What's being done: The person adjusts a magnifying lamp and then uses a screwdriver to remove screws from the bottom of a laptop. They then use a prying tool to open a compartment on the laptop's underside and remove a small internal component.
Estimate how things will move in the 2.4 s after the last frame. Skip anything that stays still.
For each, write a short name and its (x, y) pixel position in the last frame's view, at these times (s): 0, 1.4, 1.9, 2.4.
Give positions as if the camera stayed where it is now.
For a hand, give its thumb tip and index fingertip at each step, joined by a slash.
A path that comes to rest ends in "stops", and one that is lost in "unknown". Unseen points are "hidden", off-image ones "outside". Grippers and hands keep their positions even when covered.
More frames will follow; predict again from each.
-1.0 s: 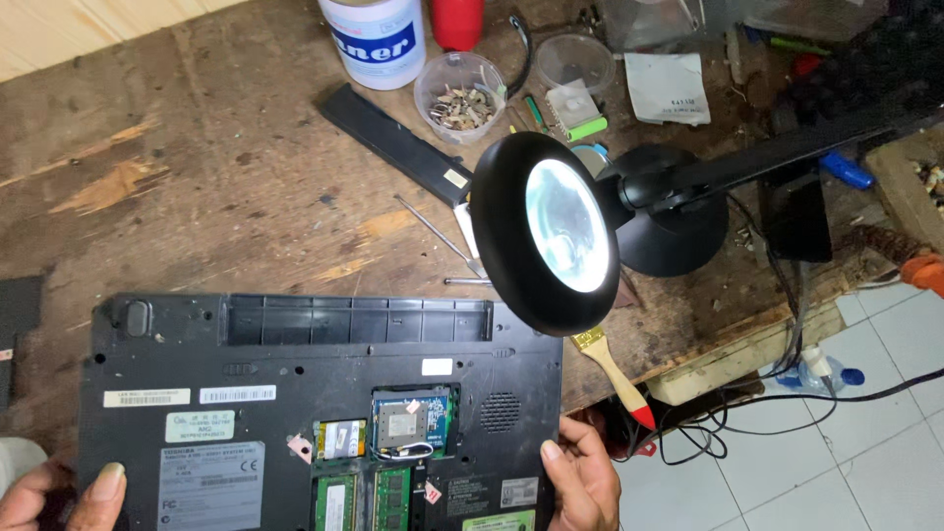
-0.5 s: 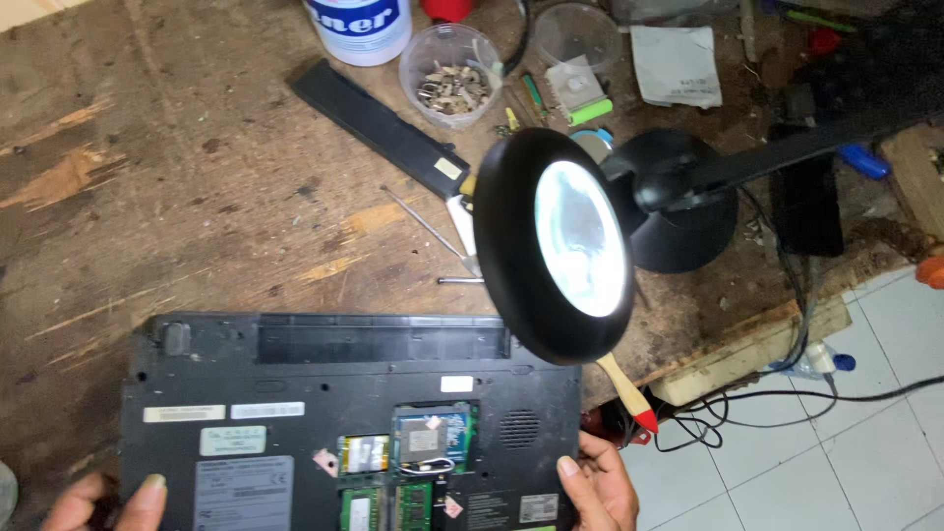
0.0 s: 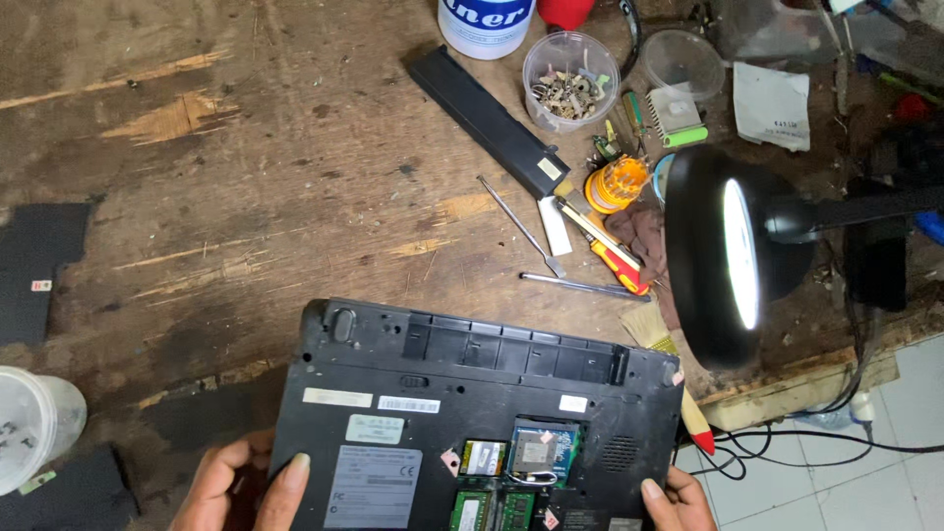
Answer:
black laptop: (479, 435) (634, 432) (625, 439) (586, 438)
left hand: (302, 457)/(287, 439) (502, 408)/(490, 382) (474, 419)/(459, 396) (420, 418)/(414, 405)

